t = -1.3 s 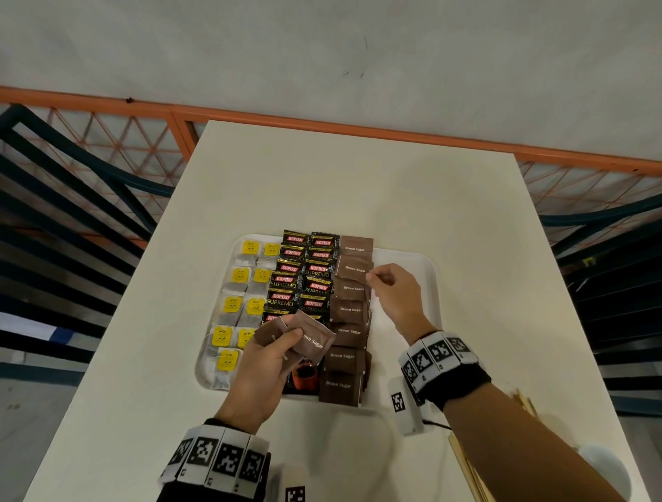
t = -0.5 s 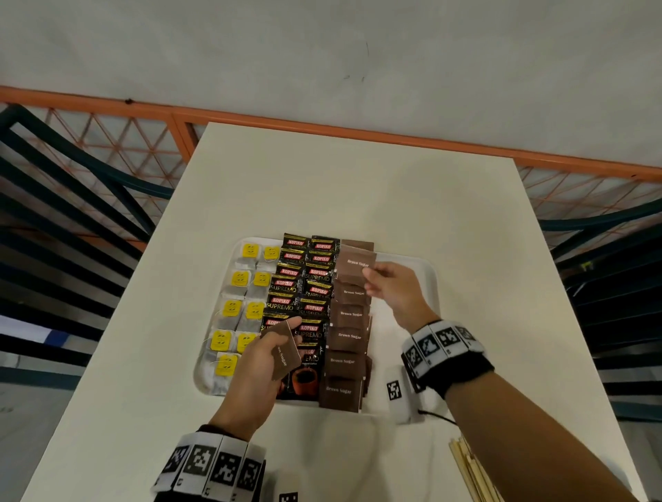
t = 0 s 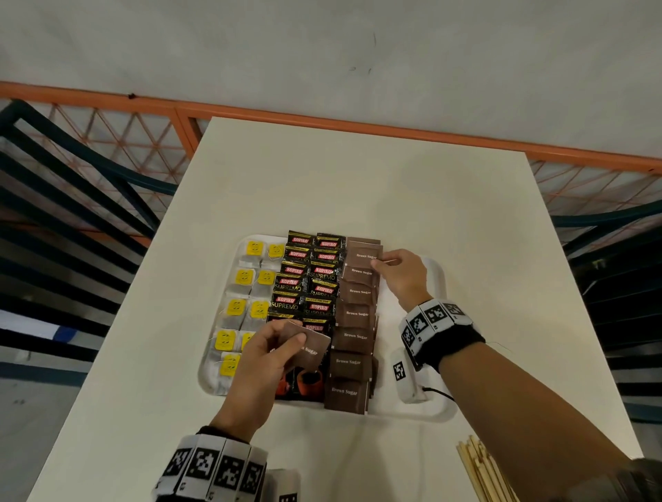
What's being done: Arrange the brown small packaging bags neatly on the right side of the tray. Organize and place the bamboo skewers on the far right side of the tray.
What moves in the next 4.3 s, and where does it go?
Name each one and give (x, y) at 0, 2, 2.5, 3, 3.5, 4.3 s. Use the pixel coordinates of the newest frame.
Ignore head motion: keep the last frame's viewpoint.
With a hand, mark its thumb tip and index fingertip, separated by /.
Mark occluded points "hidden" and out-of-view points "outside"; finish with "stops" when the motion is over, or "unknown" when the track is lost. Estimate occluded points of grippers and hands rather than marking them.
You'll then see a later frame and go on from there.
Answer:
bundle of bamboo skewers: (484, 471) (532, 480) outside outside outside outside
left hand: (302, 336)/(305, 328) (260, 501)/outside (461, 499)/(515, 453) (506, 466)/(578, 442) (519, 469)/(561, 456) (453, 500)/(470, 460)
right hand: (373, 258)/(380, 256) (475, 478)/(516, 482) outside/(541, 454) outside/(573, 460) (505, 500)/(525, 469) outside/(474, 476)

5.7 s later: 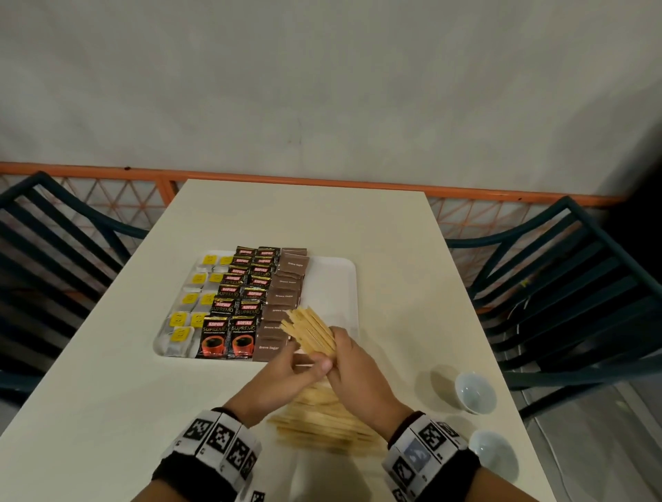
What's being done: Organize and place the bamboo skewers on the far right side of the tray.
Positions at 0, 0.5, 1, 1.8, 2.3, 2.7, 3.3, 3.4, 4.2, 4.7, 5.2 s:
bundle of bamboo skewers: (312, 333) (277, 318) (273, 323) (287, 309) (220, 398) (213, 388) (240, 373) (238, 377) (269, 347) (278, 338) (279, 340)
left hand: (336, 359)/(325, 343) (306, 304)/(321, 313) (283, 299)/(299, 297) (312, 300)/(315, 304) (245, 387)/(243, 391) (239, 373)/(237, 377) (266, 359)/(265, 356) (263, 361)/(263, 359) (306, 335)/(296, 324) (308, 319)/(302, 305) (305, 317)/(302, 299)
right hand: (311, 349)/(317, 333) (290, 338)/(295, 304) (309, 321)/(311, 287) (325, 313)/(301, 325) (318, 440)/(326, 371) (332, 427)/(321, 408) (336, 420)/(331, 399) (332, 429)/(334, 405) (285, 348)/(288, 310) (290, 351)/(302, 285) (286, 364)/(302, 286)

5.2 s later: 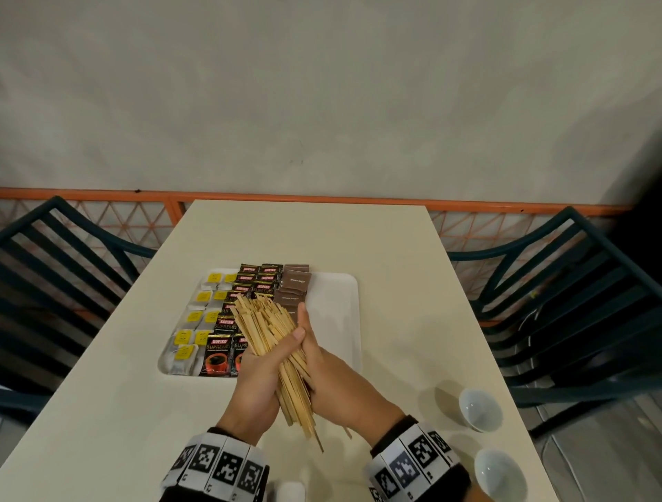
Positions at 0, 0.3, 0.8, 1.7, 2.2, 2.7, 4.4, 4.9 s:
bundle of bamboo skewers: (277, 357) (268, 351) (231, 342) (278, 367) (272, 332) (283, 329) hidden hidden
left hand: (303, 334)/(300, 316) (284, 324)/(284, 324) (232, 308)/(234, 306) (297, 344)/(292, 336) (296, 315)/(286, 314) (309, 319)/(300, 314) (319, 374)/(341, 359) (339, 372)/(338, 377)
right hand: (286, 382)/(299, 304) (299, 374)/(319, 298) (313, 385)/(314, 399) (302, 357)/(297, 358) (353, 335)/(332, 349) (323, 340)/(298, 346) unknown

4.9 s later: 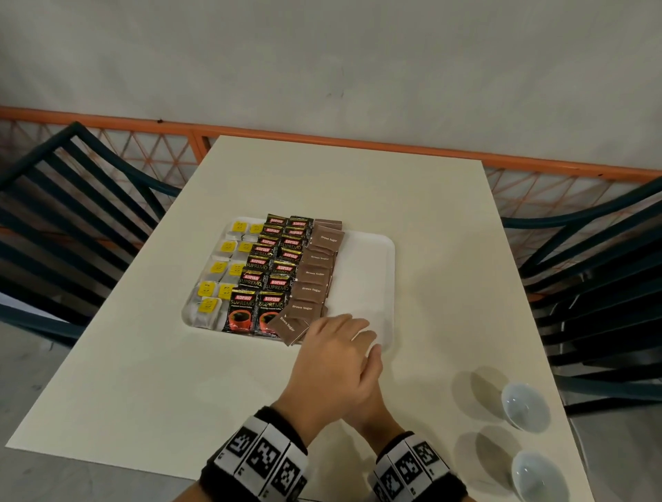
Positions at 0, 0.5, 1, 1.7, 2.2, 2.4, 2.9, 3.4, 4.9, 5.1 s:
bundle of bamboo skewers: hidden (337, 368) (344, 359) (329, 356) (332, 344) (333, 339) (317, 281) (306, 278) (364, 288) (359, 287)
left hand: (375, 356)/(372, 358) (333, 324)/(343, 322) (283, 365)/(296, 348) (307, 313)/(325, 301) (350, 359)/(356, 348) (323, 308)/(329, 275) (288, 277)/(315, 273) (278, 276)/(306, 277) (356, 276)/(359, 287) (352, 278)/(353, 281)

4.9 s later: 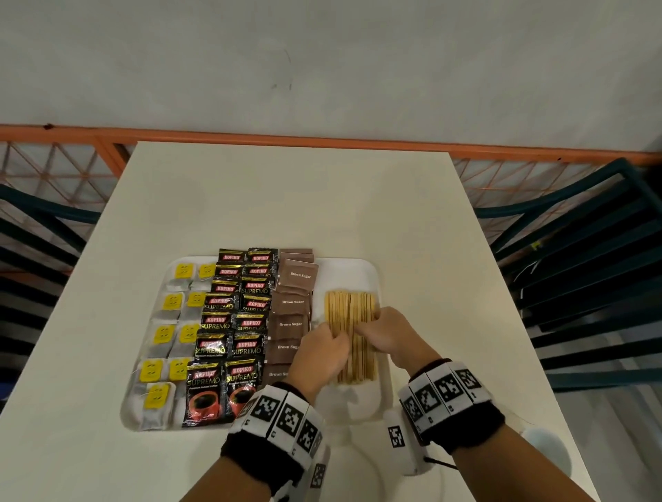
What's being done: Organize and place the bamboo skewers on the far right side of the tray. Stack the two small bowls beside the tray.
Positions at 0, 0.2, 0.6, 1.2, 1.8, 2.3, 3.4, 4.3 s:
bundle of bamboo skewers: (352, 335) (346, 335) (345, 332) (315, 226) stops
white tray with sachets: (261, 340) (261, 340) (261, 340) (261, 340) (264, 336) (254, 266) (250, 226) (250, 226)
left hand: (343, 329)/(347, 337) (339, 333)/(339, 329) (329, 348)/(337, 333) (166, 430)/(132, 410) (150, 433)/(144, 412) (159, 337)/(147, 318) (163, 308)/(157, 280) (485, 476)/(499, 467)
right hand: (358, 326)/(352, 331) (365, 329)/(363, 338) (362, 326)/(368, 300) (363, 379)/(391, 340) (374, 417)/(382, 386) (345, 324)/(350, 318) (341, 298)/(347, 285) outside

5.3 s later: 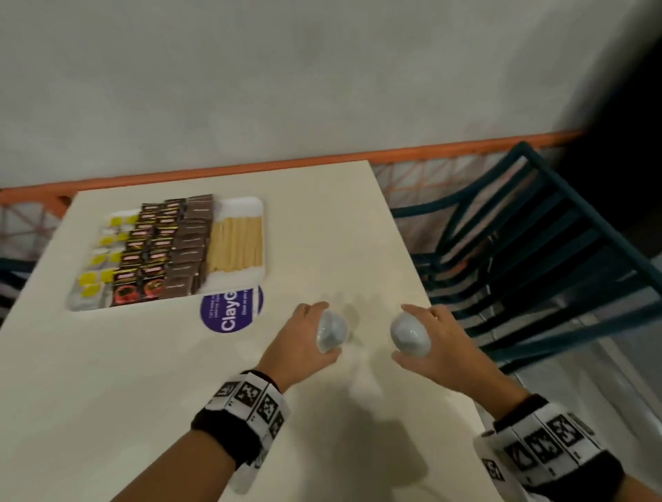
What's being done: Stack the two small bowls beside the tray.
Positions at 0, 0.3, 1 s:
small white bowl: (332, 330) (275, 276) (283, 250)
small white bowl: (411, 334) (339, 243) (280, 216)
left hand: (345, 349)/(331, 302) (288, 290)/(267, 254) (291, 252)/(269, 227)
right hand: (390, 360)/(401, 307) (330, 267)/(344, 229) (279, 233)/(287, 205)

